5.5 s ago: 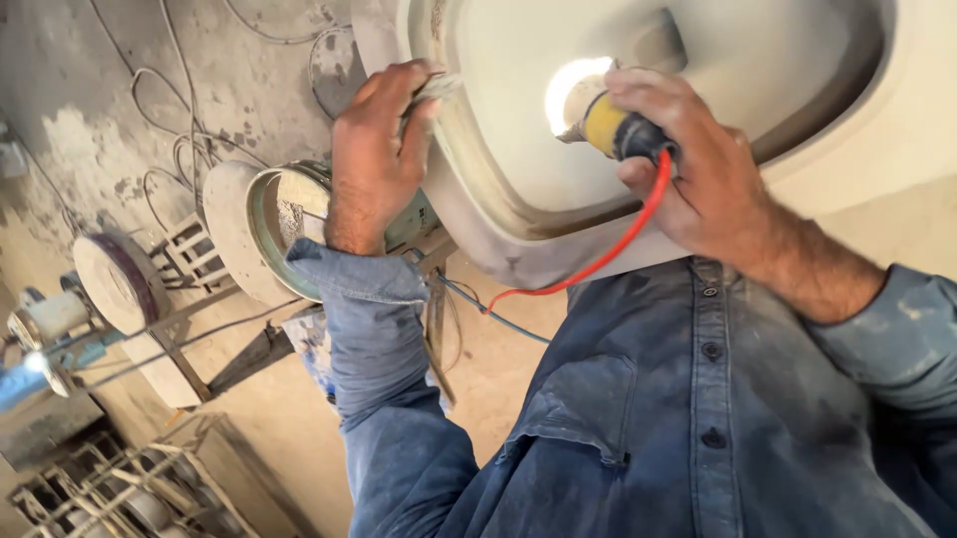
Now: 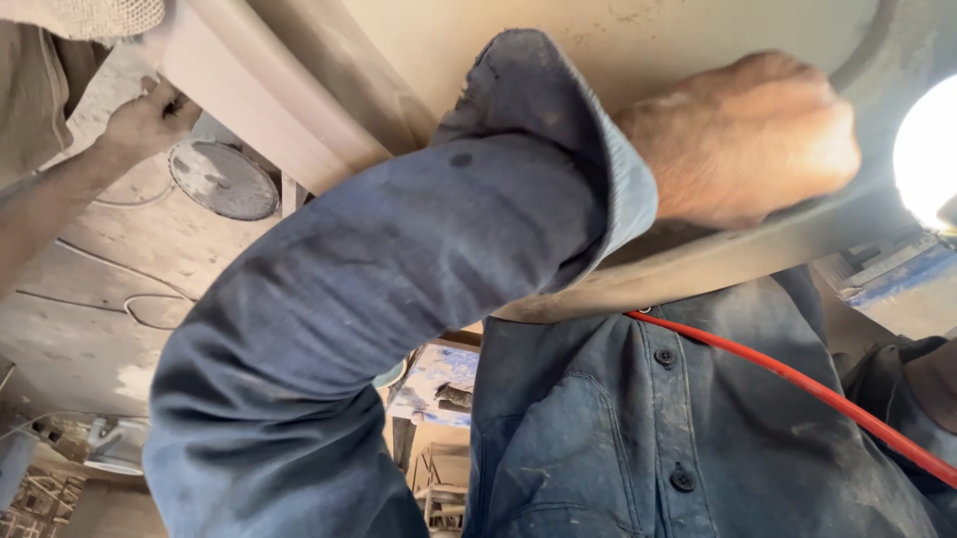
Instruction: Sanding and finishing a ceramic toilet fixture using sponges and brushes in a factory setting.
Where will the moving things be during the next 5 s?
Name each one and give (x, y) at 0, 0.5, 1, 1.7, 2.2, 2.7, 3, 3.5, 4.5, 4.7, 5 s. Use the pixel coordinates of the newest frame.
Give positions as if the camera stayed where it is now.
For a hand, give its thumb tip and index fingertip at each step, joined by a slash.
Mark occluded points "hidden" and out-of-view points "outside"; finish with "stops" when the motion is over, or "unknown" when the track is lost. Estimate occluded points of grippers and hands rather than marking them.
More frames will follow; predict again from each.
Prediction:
yellow work lamp with lit bulb and red cord: hidden hidden outside (499, 272) (518, 498) (508, 494) outside (489, 527) (560, 322) (547, 293) (561, 286)
small flat scraper blade: hidden hidden hidden (466, 361) (536, 417) (542, 399) (531, 397) (513, 393) stops
left hand: (789, 168)/(784, 164) (623, 263)/(609, 264) (538, 223)/(525, 225) (463, 387)/(438, 389) (531, 429)/(517, 425) (530, 403)/(529, 405) (547, 349)/(539, 350) (532, 408)/(522, 395) (625, 347)/(576, 311) (614, 315)/(570, 289) (624, 307)/(585, 287)

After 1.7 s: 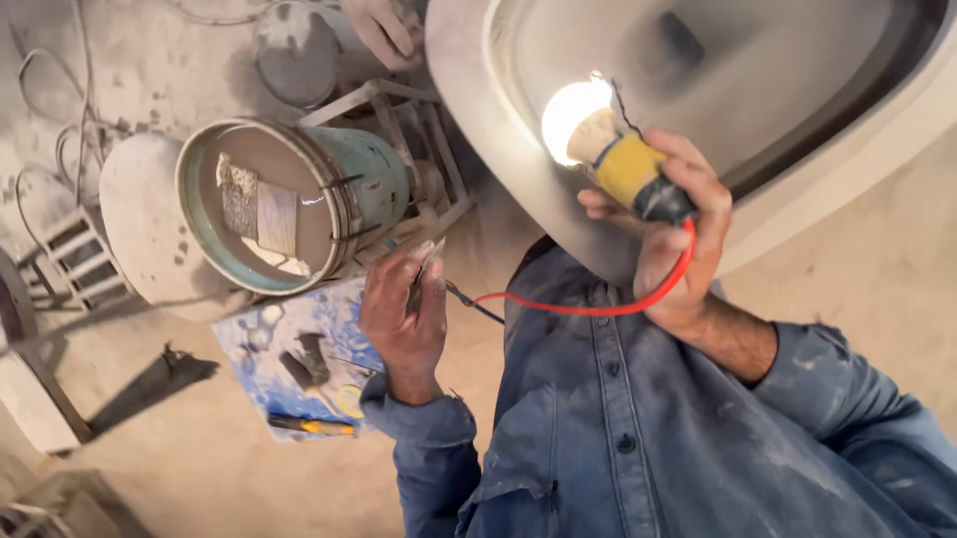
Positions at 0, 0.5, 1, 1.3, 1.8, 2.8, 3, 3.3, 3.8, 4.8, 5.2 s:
yellow work lamp with lit bulb and red cord: (616, 157) (503, 327) (484, 329) (435, 386) (408, 381) (527, 259) (519, 241) (534, 239) (527, 242) (529, 245) (537, 243)
small flat scraper blade: (431, 257) (390, 370) (363, 382) (351, 376) (333, 368) stops
left hand: (434, 267)/(423, 252) (389, 373)/(378, 365) (354, 378)/(352, 379) (387, 341)/(378, 339) (399, 356)/(394, 342) (564, 292)/(533, 262) (555, 276)/(527, 250) (566, 273)/(541, 252) (556, 275)/(526, 245) (558, 281)/(521, 250) (566, 282)/(525, 247)
right hand: (678, 243)/(679, 169) (559, 400)/(555, 332) (544, 396)/(531, 320) (489, 439)/(460, 370) (458, 416)/(423, 396) (618, 152)/(653, 22) (619, 151)/(665, 43) (616, 158)/(667, 59) (613, 167)/(660, 56) (602, 146)/(659, 26) (596, 143)/(658, 26)

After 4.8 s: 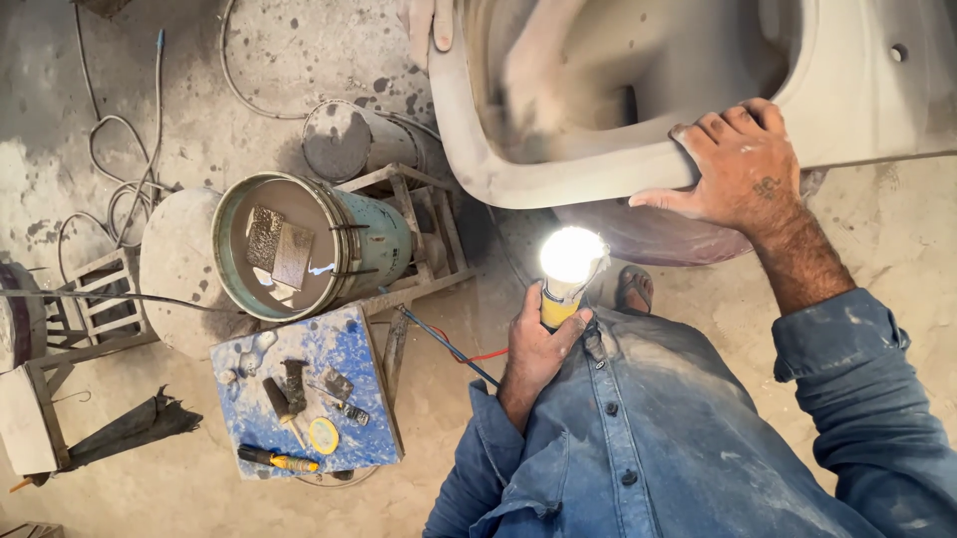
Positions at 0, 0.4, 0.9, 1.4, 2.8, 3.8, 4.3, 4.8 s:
yellow work lamp with lit bulb and red cord: (567, 281) (572, 282) (570, 283) (570, 285) (576, 290) (580, 298) (583, 304) (608, 306)
left hand: (588, 313)/(558, 287) (593, 317)/(560, 287) (592, 317)/(563, 290) (593, 320)/(563, 293) (597, 322)/(569, 297) (605, 326)/(580, 309) (612, 329)/(586, 320) (634, 333)/(608, 326)
right hand: (638, 208)/(687, 135) (633, 205)/(686, 135) (647, 211)/(697, 137) (639, 192)/(696, 126) (624, 183)/(687, 122) (626, 182)/(682, 127) (623, 174)/(675, 120) (618, 179)/(671, 122)

